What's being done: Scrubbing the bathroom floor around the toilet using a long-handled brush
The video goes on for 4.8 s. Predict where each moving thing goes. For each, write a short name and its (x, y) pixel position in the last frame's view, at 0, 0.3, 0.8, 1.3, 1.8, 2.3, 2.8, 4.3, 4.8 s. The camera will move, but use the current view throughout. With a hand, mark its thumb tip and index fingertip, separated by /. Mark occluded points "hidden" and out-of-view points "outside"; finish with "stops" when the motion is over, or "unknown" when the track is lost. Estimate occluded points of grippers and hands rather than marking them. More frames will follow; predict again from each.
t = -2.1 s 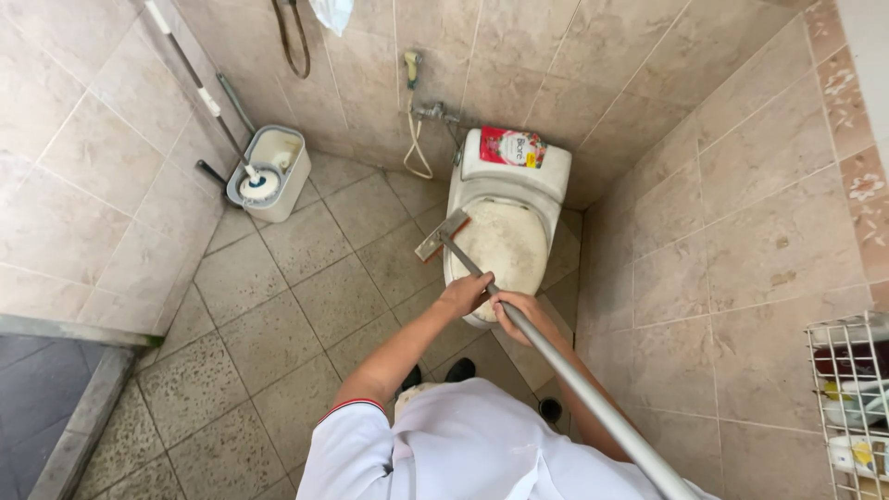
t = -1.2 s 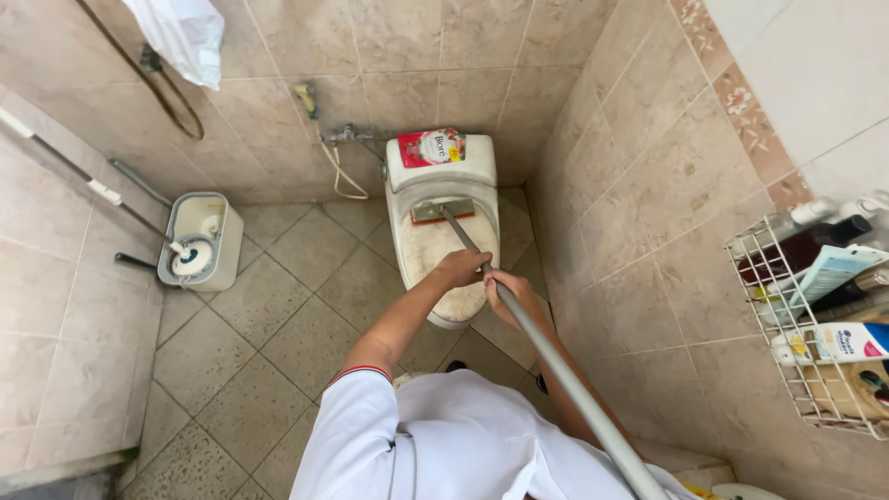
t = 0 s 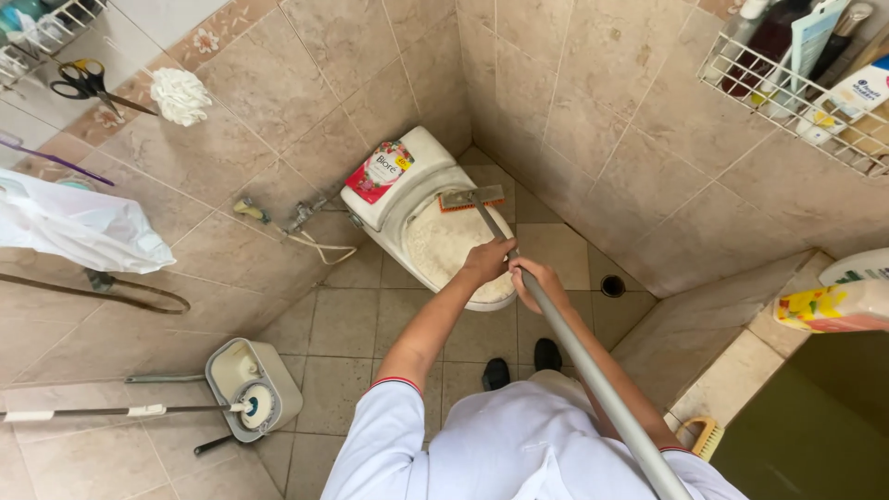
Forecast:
long-handled scrub brush with grey pole and orange bristles: (531, 282) (531, 277) (545, 258) (554, 256) (555, 249) (552, 251) (543, 253) (496, 306) (495, 310)
left hand: (510, 264)/(515, 250) (512, 261)/(515, 249) (519, 242)/(522, 234) (527, 244)/(531, 235) (525, 236)/(532, 227) (524, 238)/(529, 229) (518, 244)/(517, 234) (468, 296)/(468, 280) (473, 306)/(471, 291)
right hand: (515, 271)/(508, 267) (518, 266)/(510, 261) (528, 244)/(521, 245) (538, 242)/(533, 245) (539, 238)/(532, 241) (536, 237)/(530, 241) (526, 249)/(518, 249) (473, 322)/(473, 325) (470, 320)/(472, 323)

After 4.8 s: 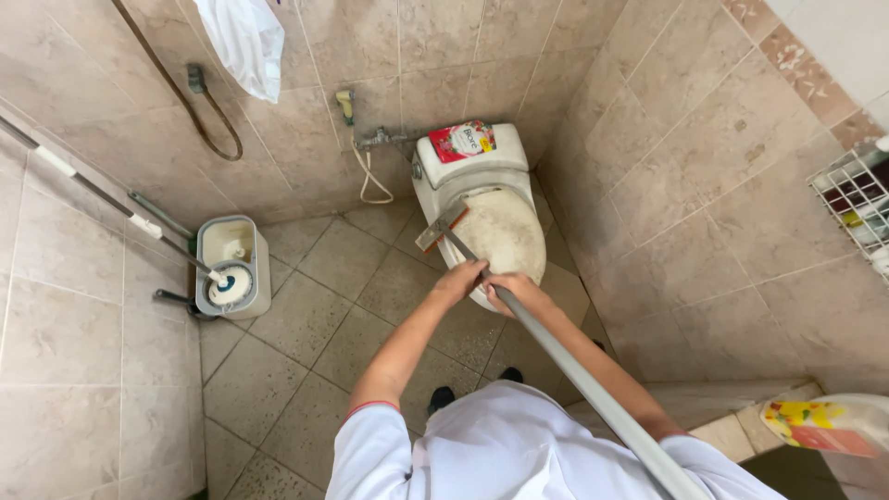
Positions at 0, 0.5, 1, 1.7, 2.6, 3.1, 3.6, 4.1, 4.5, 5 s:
long-handled scrub brush with grey pole and orange bristles: (504, 296) (498, 294) (494, 300) (508, 290) (548, 280) (554, 278) (562, 269) stops
left hand: (483, 286)/(487, 273) (480, 279)/(485, 267) (476, 283)/(483, 269) (486, 278)/(491, 264) (523, 264)/(525, 251) (529, 262)/(532, 249) (537, 253)/(539, 243) (544, 254)/(547, 243) stops
right hand: (484, 288)/(483, 292) (479, 288)/(472, 292) (474, 292)/(470, 296) (493, 276)/(486, 282) (545, 256)/(535, 258) (558, 255)/(548, 258) (566, 244)/(557, 248) (577, 242)/(569, 247) (580, 241)/(571, 246) (571, 246)/(562, 250)

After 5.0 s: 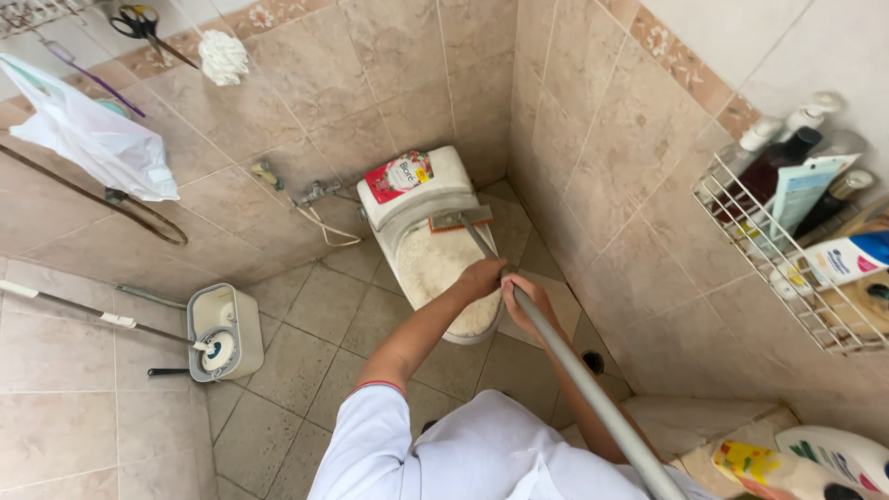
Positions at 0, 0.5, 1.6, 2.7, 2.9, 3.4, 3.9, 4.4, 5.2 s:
long-handled scrub brush with grey pole and orange bristles: (521, 297) (488, 302) (450, 337) (448, 342) (446, 339) (461, 336) (490, 320) (534, 297) (539, 289)
left hand: (504, 281)/(506, 270) (469, 287)/(470, 277) (435, 317)/(440, 308) (437, 329)/(442, 311) (437, 329)/(442, 310) (453, 322)/(455, 306) (479, 310)/(478, 296) (520, 288)/(519, 278) (516, 276)/(514, 273)
right hand: (505, 284)/(498, 288) (465, 294)/(459, 297) (415, 340)/(417, 345) (415, 343)/(418, 352) (414, 339)/(416, 347) (430, 331)/(430, 342) (465, 311)/(460, 320) (518, 280)/(510, 283) (520, 275)/(513, 279)

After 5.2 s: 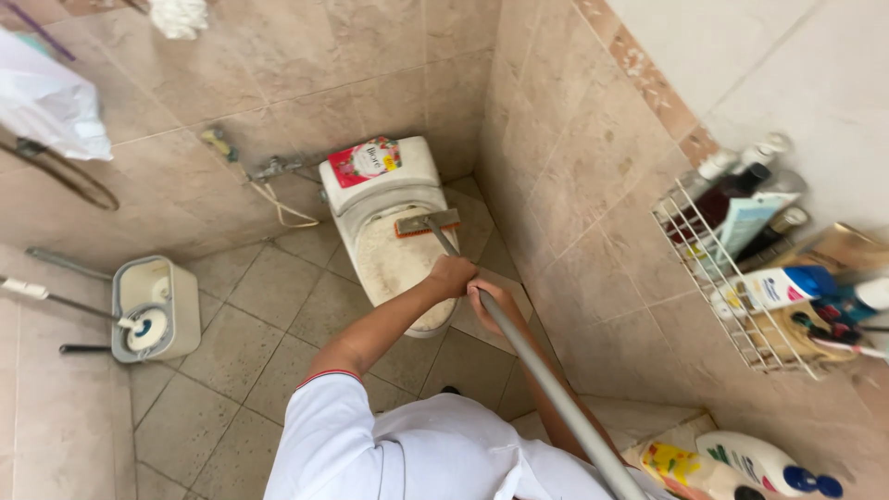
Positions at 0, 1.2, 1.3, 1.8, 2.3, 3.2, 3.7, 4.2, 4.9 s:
long-handled scrub brush with grey pole and orange bristles: (489, 303) (315, 352) (313, 352) (304, 345) (309, 360) (288, 354) (290, 334) (286, 318) (287, 313)
left hand: (468, 286)/(467, 283) (300, 338)/(316, 324) (296, 334)/(312, 323) (295, 347)/(302, 333) (288, 335)/(294, 344) (277, 328)/(279, 328) (278, 334)/(284, 316) (275, 320)/(278, 313) (283, 306)/(286, 298)
right hand: (472, 289)/(464, 291) (274, 365)/(269, 368) (262, 385)/(255, 380) (275, 347)/(271, 347) (269, 372)/(268, 369) (253, 363)/(253, 366) (261, 340)/(258, 344) (256, 325)/(254, 331) (248, 318)/(248, 323)

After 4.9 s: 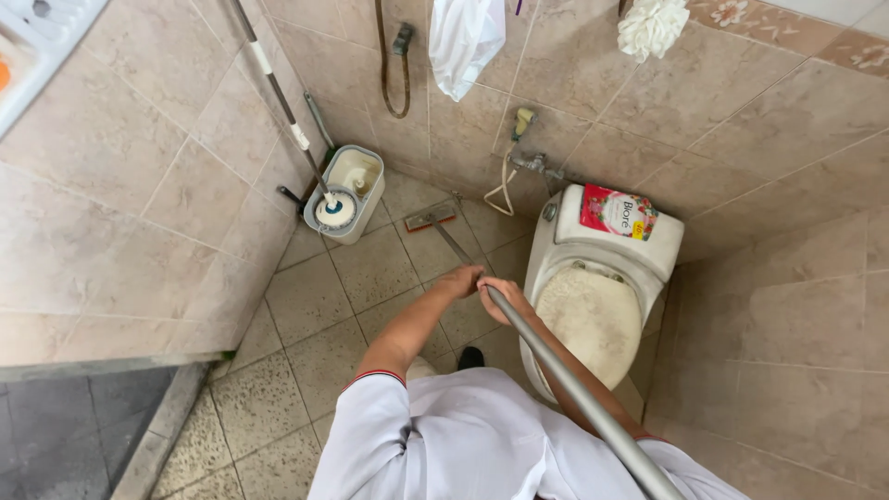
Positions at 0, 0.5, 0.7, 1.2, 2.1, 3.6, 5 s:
long-handled scrub brush with grey pole and orange bristles: (496, 296) (478, 297) (475, 302) (482, 327) (500, 398) (468, 329) (481, 315)
left hand: (486, 281)/(488, 273) (471, 289)/(476, 277) (487, 275)/(478, 269) (477, 314)/(486, 305) (494, 376)/(504, 369) (465, 317)/(474, 308) (466, 304)/(465, 292)
right hand: (480, 286)/(475, 289) (464, 283)/(456, 283) (462, 286)/(456, 287) (471, 311)/(465, 307) (500, 388)/(491, 387) (459, 317)/(453, 315) (464, 315)/(461, 313)

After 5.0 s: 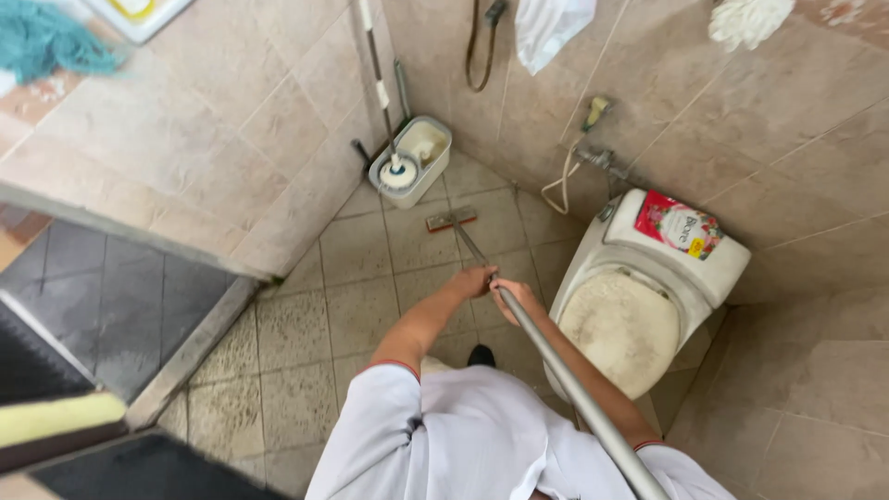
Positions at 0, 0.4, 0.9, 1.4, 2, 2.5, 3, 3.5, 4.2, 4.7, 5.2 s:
long-handled scrub brush with grey pole and orange bristles: (507, 296) (492, 300) (464, 302) (423, 302) (397, 299) (399, 298) (380, 320) (363, 348) (346, 391) (319, 393) (301, 382)
left hand: (496, 283)/(498, 272) (480, 290)/(481, 283) (452, 295)/(454, 285) (413, 297)/(414, 286) (388, 296)/(384, 284) (390, 300)/(383, 288) (370, 328)/(362, 323) (355, 357)/(346, 354) (316, 402)/(330, 395) (314, 400)/(303, 397) (296, 384)/(285, 377)
right hand: (490, 289)/(488, 287) (477, 296)/(471, 298) (443, 302)/(440, 304) (400, 305)/(399, 308) (375, 309)/(374, 309) (382, 310)/(383, 313) (367, 338)/(368, 341) (353, 370)/(354, 373) (337, 417)/(335, 420) (294, 424)/(294, 427) (273, 407)/(278, 412)

